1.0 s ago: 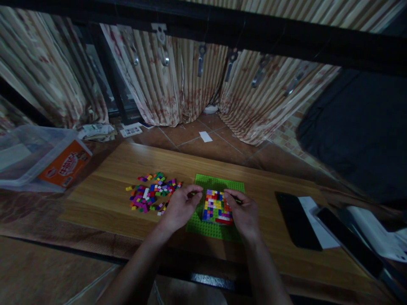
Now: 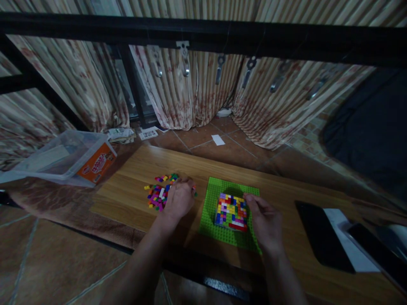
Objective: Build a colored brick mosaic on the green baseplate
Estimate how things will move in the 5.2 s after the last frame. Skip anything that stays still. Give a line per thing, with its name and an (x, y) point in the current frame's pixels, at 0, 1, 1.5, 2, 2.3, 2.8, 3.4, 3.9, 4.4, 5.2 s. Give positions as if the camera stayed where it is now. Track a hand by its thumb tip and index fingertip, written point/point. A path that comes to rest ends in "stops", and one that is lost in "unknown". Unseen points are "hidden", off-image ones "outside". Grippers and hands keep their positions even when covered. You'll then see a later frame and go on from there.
small green brick: hidden (223, 202) (227, 207) (247, 204) (243, 204) stops
left hand: (192, 191)/(196, 190) (222, 203)/(226, 199) (230, 204)/(227, 214) (219, 192)/(217, 199) (221, 197)/(220, 199) (221, 197)/(221, 202) (221, 199)/(220, 202) (221, 199)/(221, 203) (205, 192)/(207, 194) (196, 196)/(201, 199)
right hand: (247, 196)/(243, 196) (230, 207)/(227, 199) (228, 214)/(225, 205) (248, 207)/(248, 201) (244, 207)/(243, 202) (242, 207)/(241, 201) (246, 201)/(243, 198) (241, 200)/(240, 197) (241, 200)/(239, 197) (252, 198)/(249, 197)

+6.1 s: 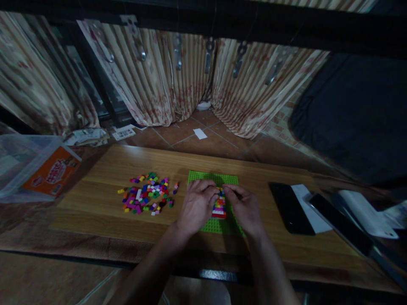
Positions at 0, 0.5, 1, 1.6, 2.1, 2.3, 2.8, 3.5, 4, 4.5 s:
left hand: (217, 196)/(220, 194) (218, 194)/(220, 195) (218, 194)/(224, 195) (208, 194)/(219, 188) (186, 184)/(193, 178) (172, 182)/(179, 179) (166, 202)/(172, 199) (172, 196)/(177, 199) (204, 192)/(206, 190) (209, 191)/(211, 190)
right hand: (225, 188)/(221, 187) (220, 191)/(219, 187) (221, 192)/(219, 187) (220, 190)/(218, 186) (217, 192)/(218, 186) (216, 191)/(217, 187) (216, 191)/(218, 187) (229, 185)/(227, 184) (212, 198)/(211, 191) (217, 195)/(212, 191)

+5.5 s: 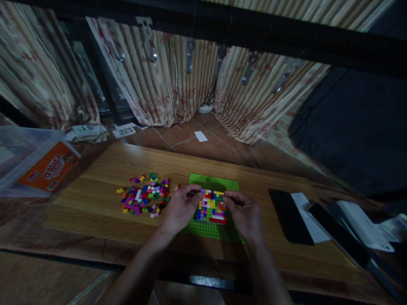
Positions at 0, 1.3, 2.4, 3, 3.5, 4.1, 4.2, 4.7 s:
left hand: (202, 194)/(203, 190) (189, 188)/(193, 185) (200, 208)/(200, 211) (209, 202)/(206, 212) (204, 195)/(200, 202) (202, 195)/(202, 196) (203, 196)/(202, 195) (203, 199)/(203, 195)
right hand: (225, 196)/(224, 194) (227, 193)/(227, 193) (212, 207)/(208, 200) (228, 200)/(225, 199) (227, 194)/(223, 192) stops

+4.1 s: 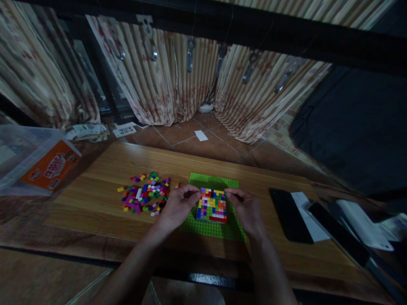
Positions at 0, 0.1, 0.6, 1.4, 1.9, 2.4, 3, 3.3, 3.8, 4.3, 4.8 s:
small orange brick: hidden hidden (177, 187) (177, 187) (193, 188) (208, 203) (203, 203) (207, 204) (231, 196) (226, 195) (225, 196)
left hand: (202, 194)/(202, 195) (203, 195)/(203, 194) (203, 198)/(203, 194) (177, 189)/(178, 187) (194, 191)/(195, 191) (208, 204)/(211, 200) (209, 210)/(211, 207) (209, 208)/(211, 203) (201, 195)/(199, 191) stops
right hand: (226, 192)/(224, 191) (226, 192)/(224, 191) (225, 193)/(223, 192) (230, 191)/(229, 190) (228, 192)/(225, 189) (211, 201)/(203, 196) (210, 206)/(202, 207) (212, 205)/(205, 205) (229, 199)/(230, 197) (225, 196)/(226, 195) (227, 196)/(229, 190)

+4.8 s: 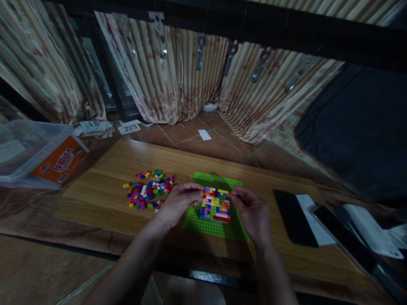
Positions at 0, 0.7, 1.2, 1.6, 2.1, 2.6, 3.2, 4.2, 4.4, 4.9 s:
small pink brick: hidden hidden hidden hidden hidden (207, 194) (224, 191) (226, 192) hidden hidden
left hand: (208, 194)/(205, 192) (208, 196)/(206, 193) (209, 197)/(205, 185) (208, 196)/(205, 185) (205, 191)/(202, 183) (208, 192)/(208, 187) (202, 185)/(202, 184) (207, 198)/(205, 188) stops
right hand: (232, 195)/(233, 189) (231, 195)/(235, 188) (229, 192)/(231, 186) (226, 190)/(225, 185) (232, 188)/(232, 182) (211, 199)/(207, 192) (226, 193)/(222, 192) (227, 192)/(226, 189) (230, 190)/(230, 187) (222, 190)/(223, 186)

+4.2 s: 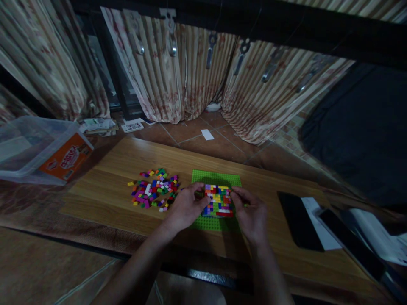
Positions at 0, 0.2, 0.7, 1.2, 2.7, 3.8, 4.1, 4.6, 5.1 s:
left hand: (211, 198)/(209, 188) (211, 199)/(210, 187) (210, 199)/(209, 189) (212, 198)/(214, 188) (213, 197)/(211, 201) (209, 191)/(207, 196) stops
right hand: (232, 193)/(231, 190) (235, 190)/(234, 187) (227, 190)/(227, 186) (232, 195)/(234, 192) (214, 201)/(208, 196) (232, 194)/(233, 193) (231, 195)/(232, 192) (232, 195)/(230, 195) (228, 196)/(229, 194)

